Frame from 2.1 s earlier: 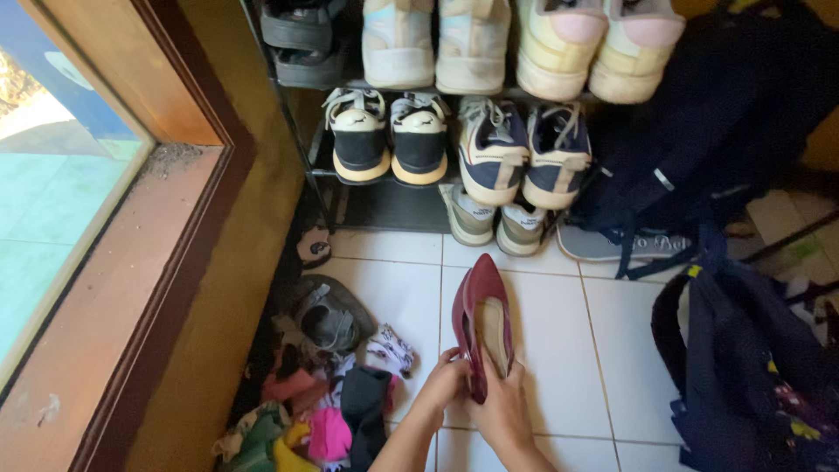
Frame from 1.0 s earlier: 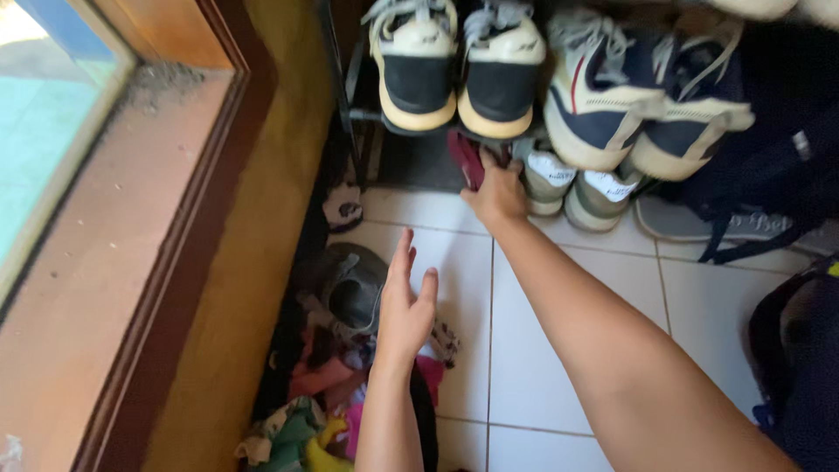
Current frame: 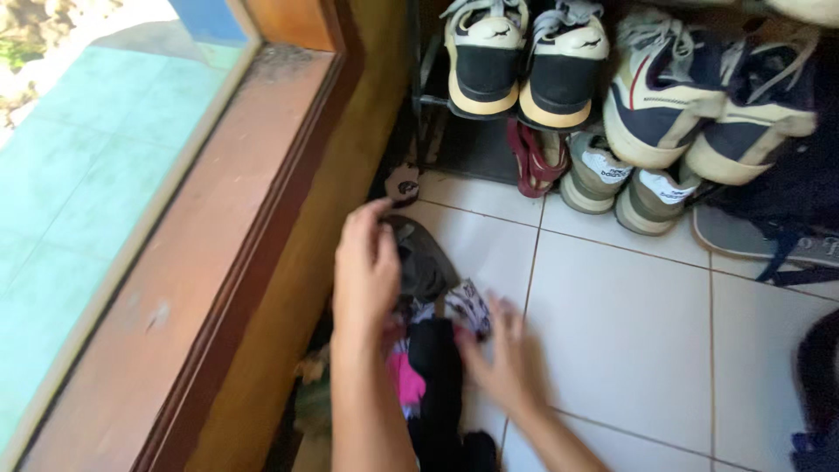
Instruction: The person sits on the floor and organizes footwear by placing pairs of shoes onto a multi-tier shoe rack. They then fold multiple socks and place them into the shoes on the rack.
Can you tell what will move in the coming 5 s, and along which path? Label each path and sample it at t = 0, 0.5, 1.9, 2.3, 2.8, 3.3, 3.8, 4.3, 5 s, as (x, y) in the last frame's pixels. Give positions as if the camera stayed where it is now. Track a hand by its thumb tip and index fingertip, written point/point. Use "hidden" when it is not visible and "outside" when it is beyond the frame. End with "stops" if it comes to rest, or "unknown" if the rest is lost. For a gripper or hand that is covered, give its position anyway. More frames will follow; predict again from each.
small black strap sandal: hidden hidden (471, 251) (487, 257) (478, 250) (476, 249) (482, 251) (490, 241) (448, 132)
small black strap sandal: (419, 262) (419, 262) (419, 262) (533, 224) (513, 226) (495, 238) (495, 239) (499, 229) (457, 133)
black sock with purple lettering: (465, 451) (419, 465) hidden hidden hidden hidden hidden hidden hidden
left hand: (387, 224)/(389, 199) (332, 335)/(335, 318) (448, 280)/(429, 249) (475, 306)/(469, 263) (492, 312)/(491, 271) (490, 305)/(482, 274) (455, 271)/(450, 251) (447, 267)/(440, 248) (416, 249)/(408, 228)
right hand: (463, 339)/(493, 288) (427, 455)/(412, 418) (520, 272)/(531, 272) (552, 257)/(554, 230) (531, 268)/(542, 255) (501, 278)/(542, 235) (492, 281)/(528, 244) (489, 267)/(521, 247) (420, 146)/(451, 110)

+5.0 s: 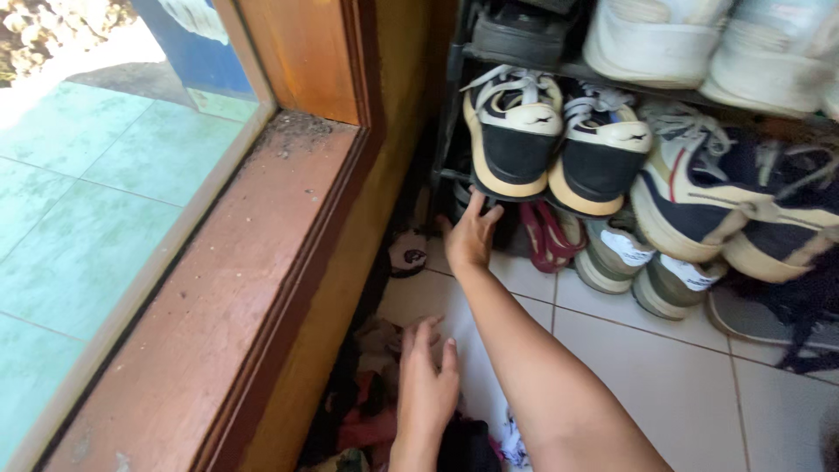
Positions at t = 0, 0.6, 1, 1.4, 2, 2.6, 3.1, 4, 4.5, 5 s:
black sock with purple lettering: (469, 446) (469, 446) (469, 446) (469, 446) (469, 446) (469, 446) (511, 470) (649, 431) stops
yellow sock: outside outside outside outside outside outside outside outside outside (485, 383)
bright pink sock: outside outside outside outside outside outside outside outside outside (516, 454)
bunch of multicolored socks: (371, 391) (371, 391) (371, 391) (371, 391) (371, 391) (371, 391) (371, 391) (371, 391) (371, 391) (493, 318)
green and white sock: outside outside outside outside outside outside outside outside outside (410, 396)
left hand: (450, 342)/(438, 316) (452, 342)/(441, 319) (453, 343)/(443, 322) (454, 343)/(444, 324) (454, 341)/(443, 322) (451, 344)/(441, 325) (400, 392)/(403, 359) outside outside (472, 425)/(461, 382)
right hand: (445, 218)/(480, 184) (452, 226)/(497, 188) (459, 201)/(485, 199) (463, 200)/(479, 182) (451, 228)/(490, 174) (481, 343)/(488, 320) outside/(552, 455) outside outside outside

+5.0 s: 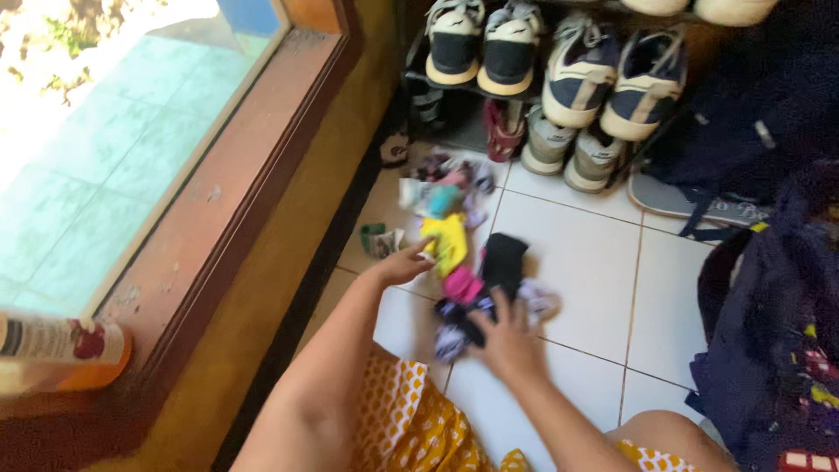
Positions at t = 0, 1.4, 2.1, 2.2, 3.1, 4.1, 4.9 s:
black sock with purple lettering: (465, 321) (512, 314) (529, 357) (543, 370) (569, 351) (608, 363) (567, 348)
white and purple patterned sock: (448, 342) (478, 342) stops
bright pink sock: (460, 283) (507, 262) stops
left hand: (430, 263)/(428, 242) (444, 316)/(441, 303) (501, 373)/(495, 315) (523, 393)/(523, 347) (570, 368)/(558, 333) (617, 387)/(620, 342) (523, 364)/(528, 332)
right hand: (468, 356)/(472, 315) (541, 374)/(546, 350) (580, 351)/(564, 356) (606, 355)/(592, 361) (579, 365)/(590, 343) (646, 357)/(642, 332) (631, 346)/(641, 328)

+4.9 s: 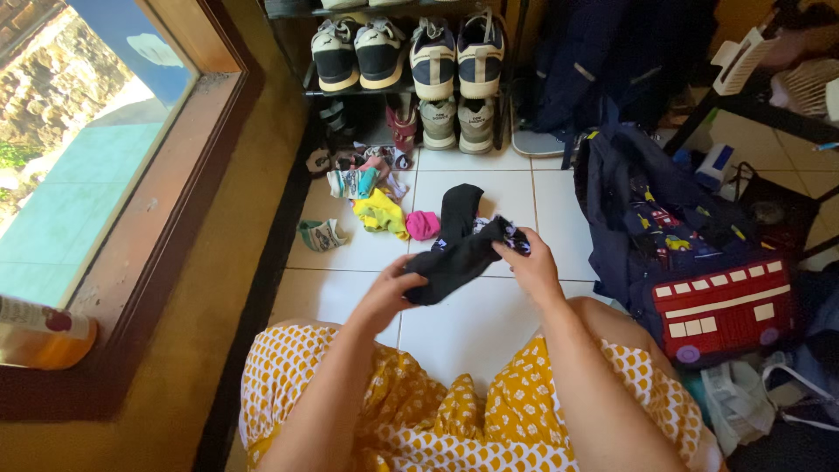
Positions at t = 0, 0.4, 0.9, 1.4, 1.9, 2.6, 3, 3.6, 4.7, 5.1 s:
black sock with purple lettering: (459, 264) (465, 243) (486, 242) (449, 243) (452, 251) (441, 262) (427, 261) (433, 278) (444, 264) (447, 279)
left hand: (421, 281)/(425, 259) (392, 250)/(393, 236) (389, 247)/(397, 258) (444, 244)/(442, 233) (457, 255)/(443, 239) (423, 249)/(428, 245) (406, 252)/(411, 248) (406, 253)/(385, 255) (424, 257)/(444, 253) (428, 283)/(426, 275)
right hand: (499, 245)/(506, 232) (523, 229)/(525, 222) (528, 223)/(530, 216) (496, 246)/(482, 247) (465, 272)/(456, 272) (457, 283)/(447, 283) (449, 282)/(450, 280) (464, 249)/(468, 257) (465, 268)/(465, 252) (459, 287)/(450, 279)

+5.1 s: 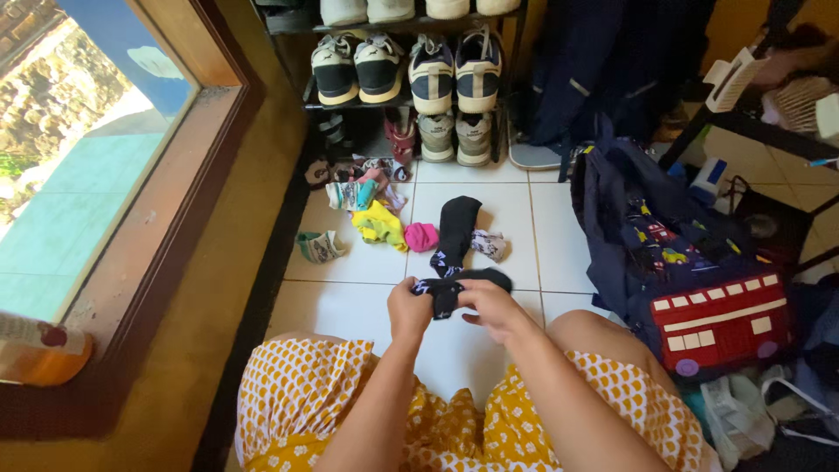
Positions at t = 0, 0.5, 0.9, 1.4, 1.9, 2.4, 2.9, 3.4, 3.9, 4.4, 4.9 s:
black sock with purple lettering: (446, 292) (449, 294) (443, 295) (447, 304) (447, 300) (441, 305) (449, 294) (454, 255) (468, 250) (457, 254) (463, 262)
left hand: (426, 296)/(424, 288) (455, 306)/(452, 290) (431, 301)/(420, 281) (442, 312)/(444, 294) (443, 295)/(440, 286) (440, 320)/(448, 310) (445, 277)/(458, 279) (461, 267)/(456, 265) (398, 254)/(390, 259) (387, 244)/(398, 239) (380, 258)/(378, 261)
right hand: (458, 300)/(449, 293) (477, 287)/(476, 271) (455, 300)/(454, 284) (466, 295)/(465, 286) (463, 298)/(454, 286) (458, 302)/(462, 270) (483, 269)/(469, 274) (473, 258)/(464, 263) (546, 232)/(535, 235) (548, 252)/(540, 255) (559, 250)/(551, 249)

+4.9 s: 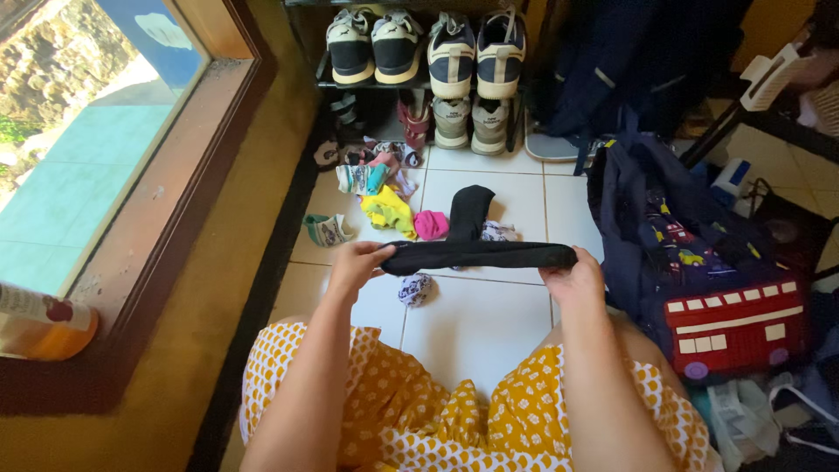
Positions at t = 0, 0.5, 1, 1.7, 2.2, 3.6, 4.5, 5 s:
black sock with purple lettering: (475, 256) (459, 257) (441, 267) (461, 255) (458, 267) (486, 271) (459, 317) (447, 286)
left hand: (390, 248)/(388, 251) (342, 226)/(343, 230) (366, 225)/(378, 220) (415, 242)/(401, 218) (419, 221)/(405, 200) (406, 298)/(401, 300) (463, 274)/(471, 280) (445, 270)/(443, 254)
right hand: (572, 248)/(565, 246) (583, 250)/(571, 245) (543, 238)/(548, 242) (495, 260)/(489, 247) (478, 267)/(477, 249) (526, 248)/(531, 226) (494, 261)/(482, 237) (483, 274)/(475, 236)

